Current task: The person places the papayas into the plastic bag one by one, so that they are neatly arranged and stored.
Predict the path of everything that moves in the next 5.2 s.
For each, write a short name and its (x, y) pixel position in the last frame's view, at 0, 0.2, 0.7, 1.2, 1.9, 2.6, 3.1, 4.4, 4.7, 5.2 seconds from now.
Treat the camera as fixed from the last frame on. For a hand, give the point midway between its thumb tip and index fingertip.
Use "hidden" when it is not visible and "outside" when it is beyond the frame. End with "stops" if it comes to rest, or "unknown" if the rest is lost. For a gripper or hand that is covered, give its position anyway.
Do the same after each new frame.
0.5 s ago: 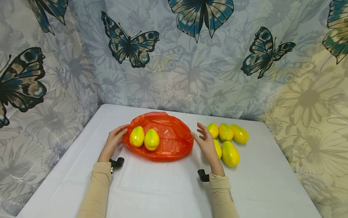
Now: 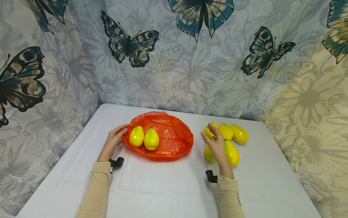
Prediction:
yellow-green papaya: (232, 154) (232, 154) (232, 154) (232, 154) (232, 154) (230, 153) (230, 153) (232, 145) (228, 142) (214, 135)
right hand: (210, 128) (215, 129) (225, 131) (236, 136) (242, 142) (237, 144) (235, 145) (238, 137) (233, 134) (219, 128)

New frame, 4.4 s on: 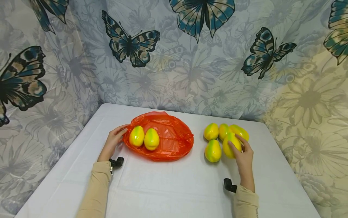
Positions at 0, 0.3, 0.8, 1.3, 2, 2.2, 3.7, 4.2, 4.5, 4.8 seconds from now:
yellow-green papaya: (232, 145) (228, 142) (214, 135) (201, 133) (182, 134) (179, 135) (167, 141) stops
right hand: (239, 138) (234, 134) (219, 128) (205, 126) (184, 127) (180, 128) (168, 134) (171, 134) stops

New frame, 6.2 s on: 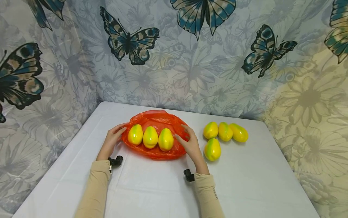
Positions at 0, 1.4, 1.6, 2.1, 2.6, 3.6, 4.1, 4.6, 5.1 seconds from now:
yellow-green papaya: (213, 150) (213, 150) (213, 150) (213, 150) (213, 150) (210, 144) (203, 138) (194, 137) (186, 137)
right hand: (183, 130) (214, 136) (215, 138) (216, 141) (218, 142) (214, 136) (206, 132) (197, 130) (189, 130)

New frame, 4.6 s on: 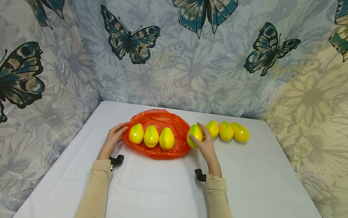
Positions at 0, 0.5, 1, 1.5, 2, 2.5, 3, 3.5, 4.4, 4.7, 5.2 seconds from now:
yellow-green papaya: (195, 136) (187, 136) (183, 137) (183, 140) stops
right hand: (198, 129) (190, 129) (185, 130) (185, 132) (185, 134) (185, 135) (188, 133) (196, 129) (222, 125) (231, 123) (246, 124)

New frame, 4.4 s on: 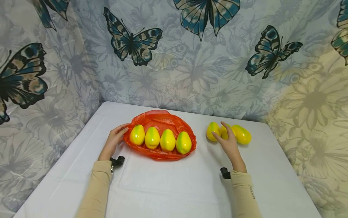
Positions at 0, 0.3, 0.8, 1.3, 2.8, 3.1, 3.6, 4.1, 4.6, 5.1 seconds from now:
yellow-green papaya: (243, 135) (243, 135) (243, 135) (243, 135) (242, 135) (242, 135) (244, 130) (235, 122) (222, 119) (208, 117)
right hand: (223, 127) (232, 125) (247, 126) (249, 129) (248, 129) (250, 129) (252, 125) (244, 117) (230, 114) (216, 112)

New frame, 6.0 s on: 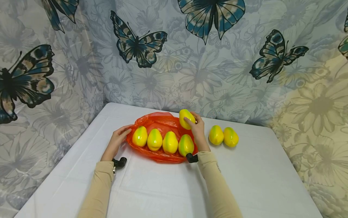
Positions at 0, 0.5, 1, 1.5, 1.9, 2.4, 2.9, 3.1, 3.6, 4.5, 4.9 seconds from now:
yellow-green papaya: (187, 119) (176, 120) (166, 122) (161, 123) (159, 122) (157, 121) (151, 121) (150, 121) (150, 123) stops
right hand: (193, 115) (181, 115) (171, 116) (165, 117) (163, 117) (161, 116) (158, 116) (157, 118) (157, 118) stops

